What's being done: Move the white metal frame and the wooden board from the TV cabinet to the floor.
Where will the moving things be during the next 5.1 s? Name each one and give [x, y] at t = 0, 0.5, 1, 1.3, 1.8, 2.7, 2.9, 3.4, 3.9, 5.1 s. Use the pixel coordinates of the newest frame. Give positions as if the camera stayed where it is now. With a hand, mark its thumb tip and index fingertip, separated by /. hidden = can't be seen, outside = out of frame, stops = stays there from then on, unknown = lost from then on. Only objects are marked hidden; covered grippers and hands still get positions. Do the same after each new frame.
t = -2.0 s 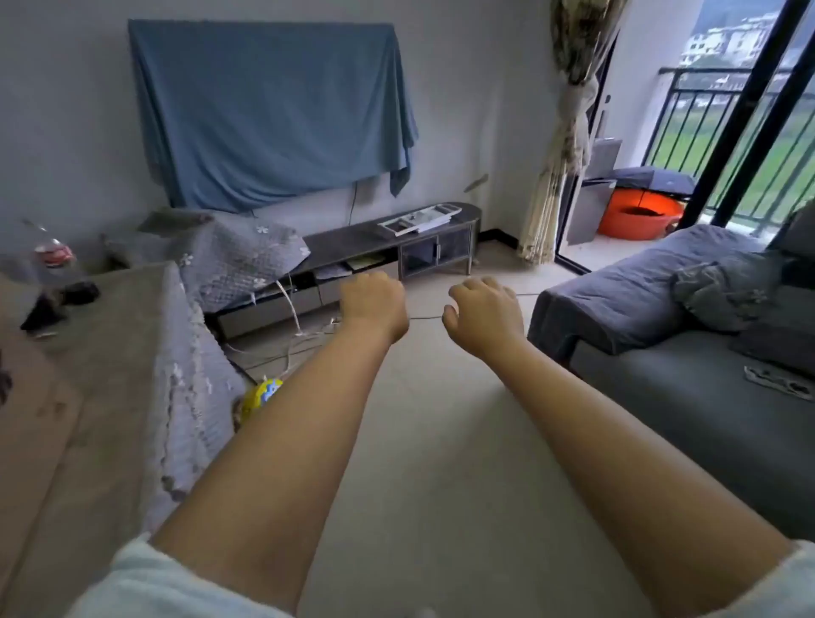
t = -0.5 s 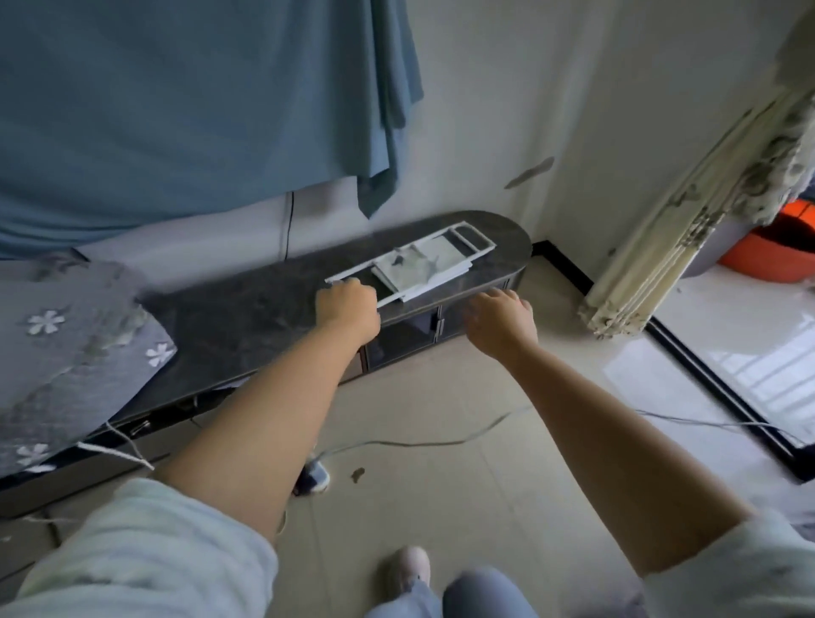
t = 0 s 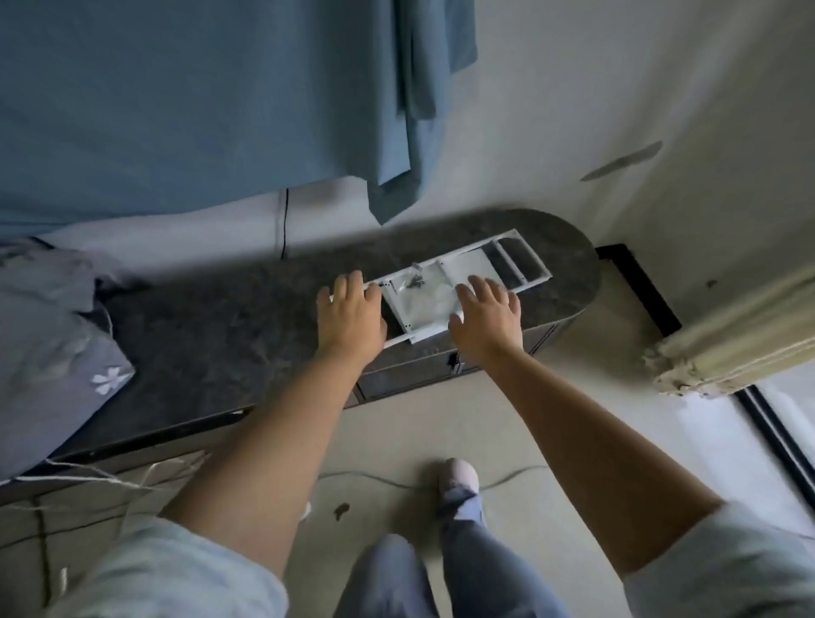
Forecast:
white metal ladder frame: [446, 283] [446, 283] [446, 283] [439, 289] [444, 282] [313, 426] [214, 605] outside outside outside
clear plastic bag of screws: [427, 293] [427, 293] [427, 293] [427, 293] [452, 279] [340, 368] [225, 520] outside outside outside
left hand: [377, 313]/[367, 289] [382, 324]/[375, 305] [404, 344]/[395, 335] [396, 358]/[395, 348] [403, 345]/[395, 342] [268, 473]/[271, 463] outside outside outside outside
right hand: [452, 311]/[457, 279] [457, 296]/[459, 286] [441, 324]/[454, 299] [451, 326]/[448, 305] [474, 286]/[474, 295] [385, 370]/[371, 362] [284, 494]/[274, 491] outside outside outside

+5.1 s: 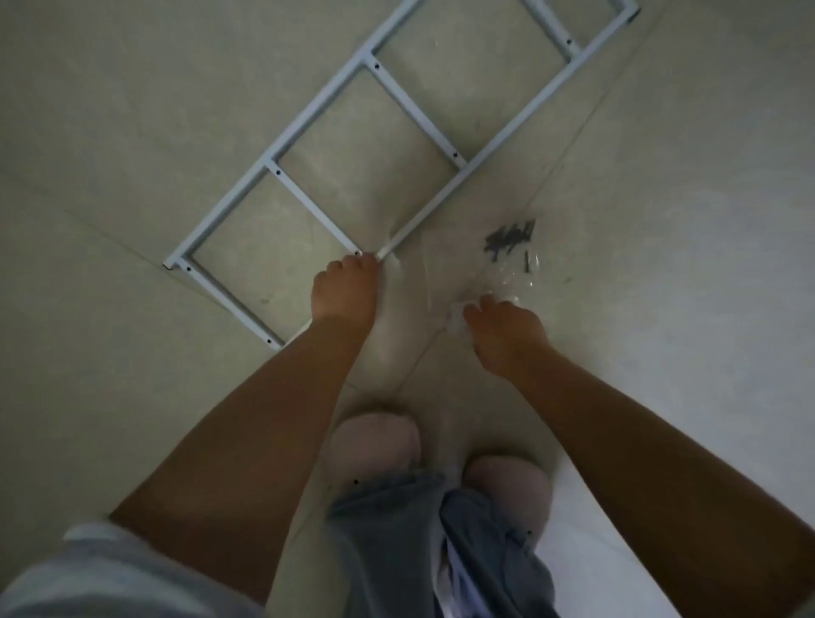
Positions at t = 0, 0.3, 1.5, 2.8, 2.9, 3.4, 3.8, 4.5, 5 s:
white metal ladder frame: [407, 140] [412, 124] stops
clear plastic bag of screws: [484, 268] [470, 278] stops
left hand: [349, 287]/[355, 267] [407, 358]/[419, 321] unknown
right hand: [479, 330]/[469, 304] [510, 409]/[508, 369] unknown

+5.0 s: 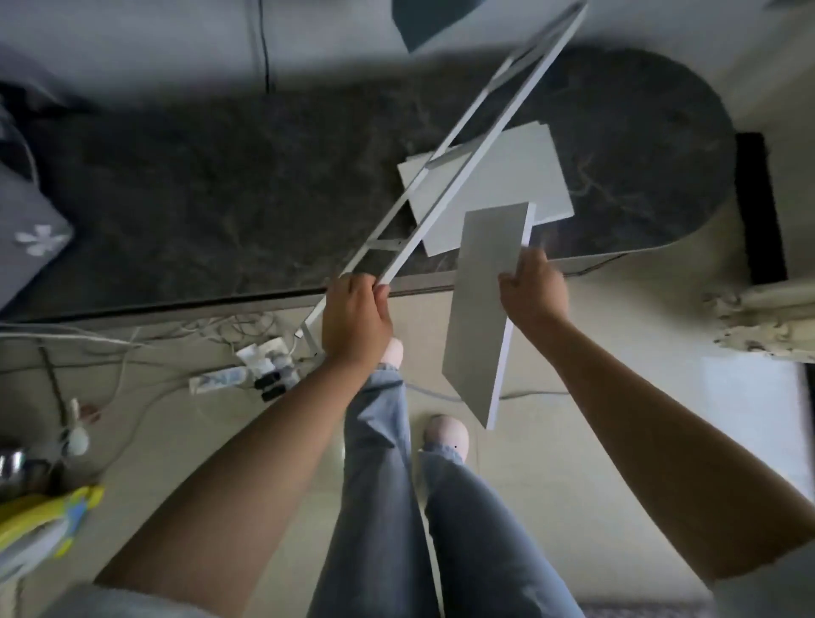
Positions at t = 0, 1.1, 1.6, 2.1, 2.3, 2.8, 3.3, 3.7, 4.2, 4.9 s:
white metal ladder frame: [446, 172] outside outside outside outside outside outside outside outside hidden
white wooden board: [486, 306] outside outside outside outside outside outside outside outside hidden
left hand: [382, 283]/[374, 299] outside outside outside outside outside outside outside outside outside
right hand: [509, 274]/[515, 263] outside outside outside outside outside outside outside outside outside

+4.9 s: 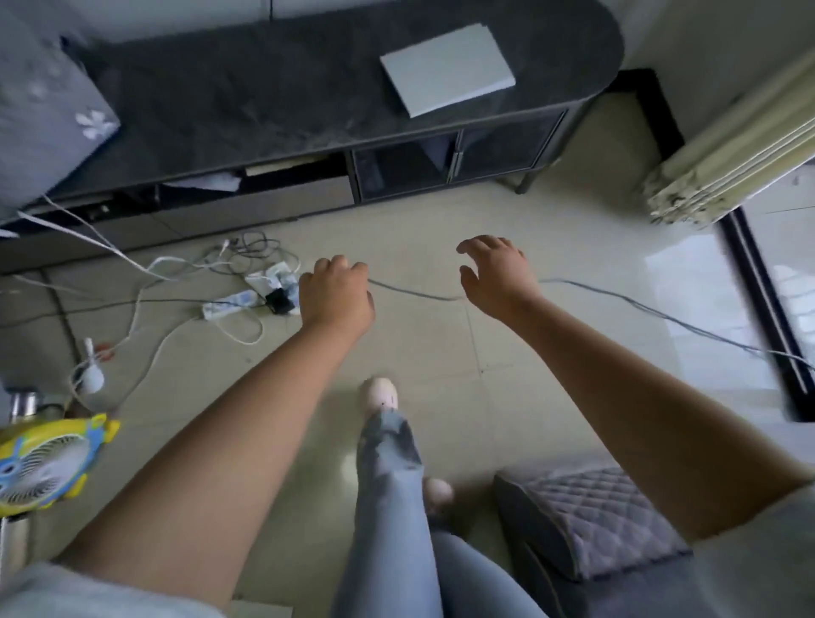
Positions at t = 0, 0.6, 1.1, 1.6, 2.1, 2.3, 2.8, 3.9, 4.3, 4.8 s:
white wooden board: [448, 70] [448, 70] [448, 70] [446, 75] [446, 81] [442, 76] [403, 71] [433, 37] [436, 64] [445, 19]
white wooden board: hidden hidden hidden [456, 29] [456, 29] [456, 29] [467, 37] [457, 86] [472, 109] [485, 39]
left hand: [357, 284]/[353, 275] [401, 52]/[398, 54] [427, 59]/[399, 53] [431, 104]/[403, 112] [416, 124]/[413, 118] [411, 101]/[404, 108] [386, 109]/[351, 90] [416, 87]/[416, 54] [417, 108]/[417, 83] [417, 68]/[413, 65]
right hand: [464, 261]/[459, 239] [525, 50]/[523, 51] [516, 66]/[515, 75] [507, 94]/[512, 88] [515, 91]/[515, 93] [516, 78]/[511, 80] [479, 81]/[474, 73] [480, 110]/[490, 82] [481, 130]/[499, 150] [515, 68]/[516, 72]

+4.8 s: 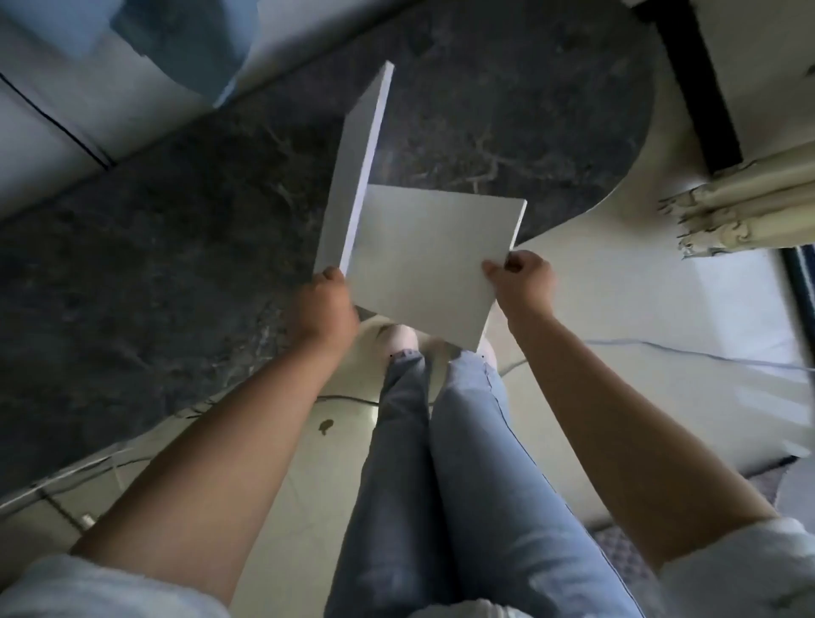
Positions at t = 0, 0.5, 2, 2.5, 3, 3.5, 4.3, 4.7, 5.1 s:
white wooden board: [354, 178] [362, 344] outside outside outside outside outside stops
white wooden board: [430, 261] [418, 341] outside outside outside outside outside outside hidden
left hand: [333, 303]/[325, 288] [342, 448]/[325, 450] outside outside outside outside outside outside outside
right hand: [486, 262]/[489, 269] [448, 369]/[449, 347] outside outside outside outside outside outside outside

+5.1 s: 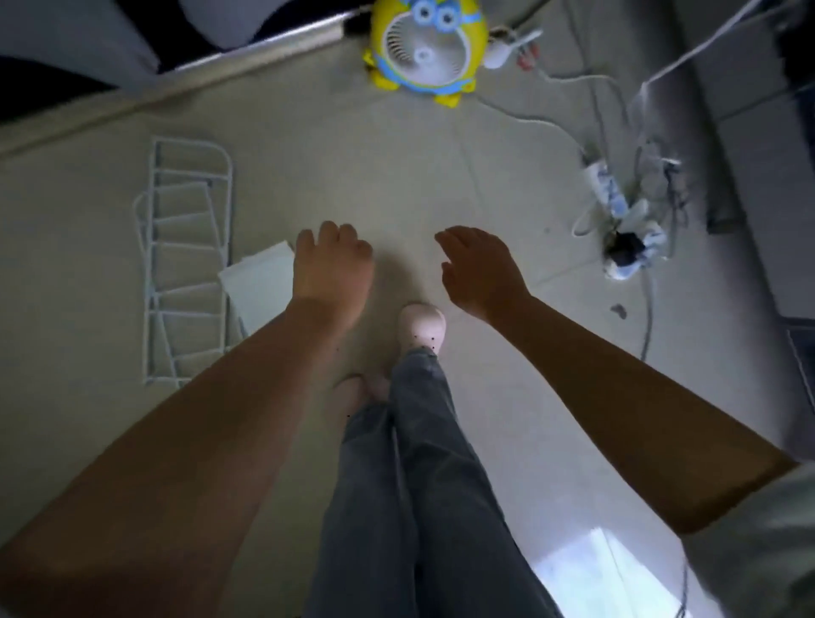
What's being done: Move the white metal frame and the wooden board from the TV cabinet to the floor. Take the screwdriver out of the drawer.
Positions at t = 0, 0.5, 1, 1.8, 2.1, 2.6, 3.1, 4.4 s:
wooden drawer with gray front: hidden [791, 215] [791, 215] [795, 216] [786, 223] [780, 229] stops
pair of small clear-handled screwdrivers: hidden hidden hidden hidden hidden [773, 247] [773, 247] [723, 206]
left hand: [343, 266]/[347, 244] [776, 270]/[765, 254] outside [765, 195]/[786, 180] [718, 220]/[746, 203] [712, 241]/[710, 230] [713, 232]/[713, 221] [687, 164]/[680, 148]
right hand: [454, 272]/[445, 243] outside outside [772, 248]/[795, 233] [744, 262]/[759, 249] [715, 279]/[705, 279] [732, 274]/[749, 269] [706, 203]/[702, 210]

